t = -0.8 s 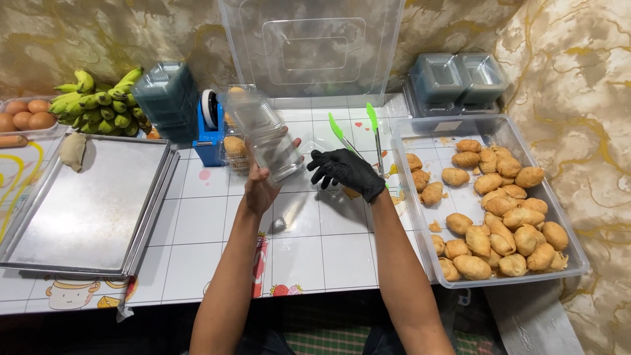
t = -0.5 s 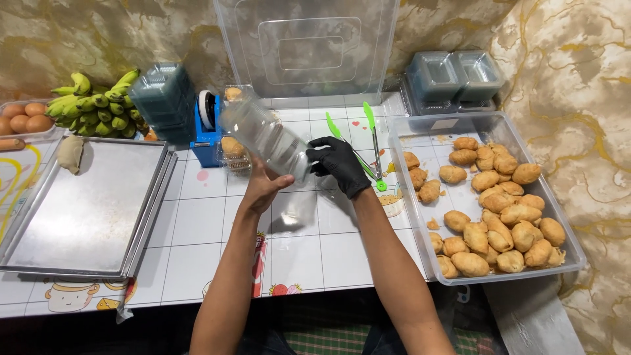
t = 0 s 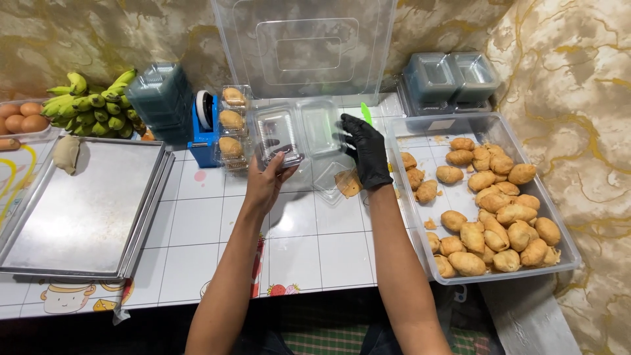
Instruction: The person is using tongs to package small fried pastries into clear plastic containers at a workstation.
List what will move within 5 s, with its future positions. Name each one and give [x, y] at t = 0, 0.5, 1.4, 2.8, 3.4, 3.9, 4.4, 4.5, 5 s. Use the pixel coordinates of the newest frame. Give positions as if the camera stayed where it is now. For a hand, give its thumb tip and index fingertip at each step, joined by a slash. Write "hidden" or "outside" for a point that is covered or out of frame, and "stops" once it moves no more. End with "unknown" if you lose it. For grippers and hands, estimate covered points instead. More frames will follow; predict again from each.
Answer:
stack of clear plastic clamshell containers: [296, 132] [296, 120] [457, 71] stops
clear plastic clamshell container: hidden hidden hidden [317, 159] [306, 163] [302, 168] [300, 167] [299, 168] [295, 173]
left hand: [281, 153]/[276, 145] [294, 155]/[286, 142] [306, 162]/[293, 156] [289, 159]/[284, 151] [288, 151]/[294, 140] [274, 154]/[298, 140] [278, 158]/[304, 142] [272, 155]/[302, 141] [264, 151]/[299, 139]
right hand: [341, 120]/[341, 115] [306, 133]/[307, 141] [458, 68]/[469, 85] [332, 136]/[333, 135] [318, 138]/[322, 134] [308, 149]/[314, 141] stops

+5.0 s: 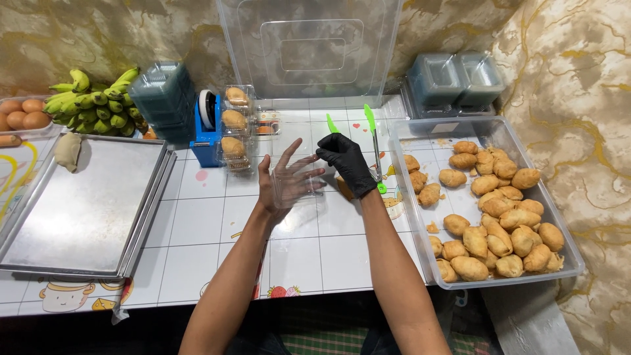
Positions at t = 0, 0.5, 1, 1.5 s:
clear plastic clamshell container: hidden hidden [303, 163] [333, 124]
left hand: [266, 152]/[301, 141] [271, 157]/[304, 143] [264, 153]/[293, 139] [256, 151]/[289, 136]
right hand: [313, 150]/[318, 145] [320, 147]/[325, 135] [311, 152]/[312, 145] [335, 135]/[338, 122]

